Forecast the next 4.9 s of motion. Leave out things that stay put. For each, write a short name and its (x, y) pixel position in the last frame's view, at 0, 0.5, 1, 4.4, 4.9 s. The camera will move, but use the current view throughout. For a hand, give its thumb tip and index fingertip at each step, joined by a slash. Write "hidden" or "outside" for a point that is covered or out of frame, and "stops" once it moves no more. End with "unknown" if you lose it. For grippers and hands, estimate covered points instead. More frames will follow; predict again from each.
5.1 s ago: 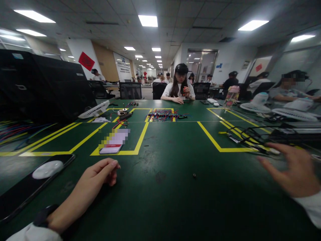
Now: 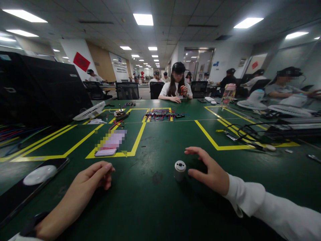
small silver cylindrical motor: (180, 171) (242, 142) (291, 155) (291, 155) (228, 153)
right hand: (188, 171)/(184, 154) (235, 144)/(241, 136) (234, 160)/(232, 149) unknown

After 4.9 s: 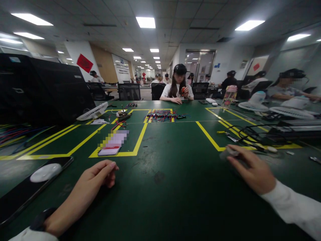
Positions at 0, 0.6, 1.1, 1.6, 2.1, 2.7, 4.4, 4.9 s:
small silver cylindrical motor: (228, 154) (179, 174) (179, 174) (179, 171) (224, 164) (289, 155) stops
tiny dark metal gear: hidden (178, 166) (182, 170) (185, 175) (188, 179) (188, 179) hidden hidden
right hand: (233, 157)/(232, 145) (180, 168)/(179, 167) (189, 176)/(189, 176) (182, 177)/(178, 155) unknown

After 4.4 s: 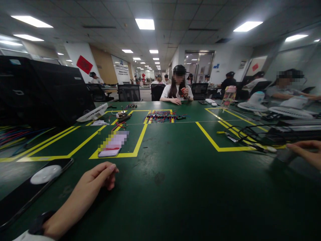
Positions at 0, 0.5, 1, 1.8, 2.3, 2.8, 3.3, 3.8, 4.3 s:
small silver cylindrical motor: (289, 155) (289, 155) (242, 163) (180, 174) (179, 177) (179, 177) (181, 171) (276, 154) (285, 157)
tiny dark metal gear: hidden hidden hidden hidden (179, 169) (183, 174) (188, 179) (191, 184) (191, 184)

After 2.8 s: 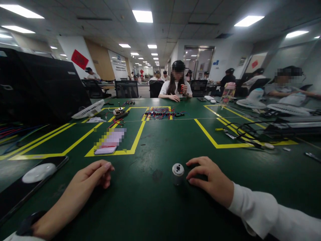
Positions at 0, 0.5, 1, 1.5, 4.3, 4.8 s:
small silver cylindrical motor: (178, 174) (179, 169) (274, 151) (285, 154) (285, 154) (251, 157)
tiny dark metal gear: (181, 172) (186, 177) (190, 182) (190, 182) hidden hidden
left hand: (112, 163)/(114, 171) (113, 163)/(114, 172) (113, 163)/(115, 172) (114, 163)/(115, 172) (112, 163)/(115, 172) (106, 160)/(110, 173)
right hand: (191, 181)/(189, 181) (176, 180)/(174, 161) (260, 150)/(267, 148) unknown

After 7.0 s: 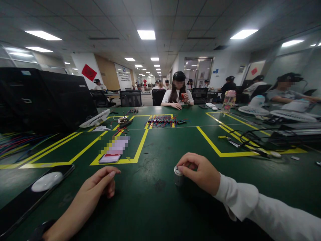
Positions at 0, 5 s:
left hand: (116, 171)/(119, 171) (112, 168)/(113, 165)

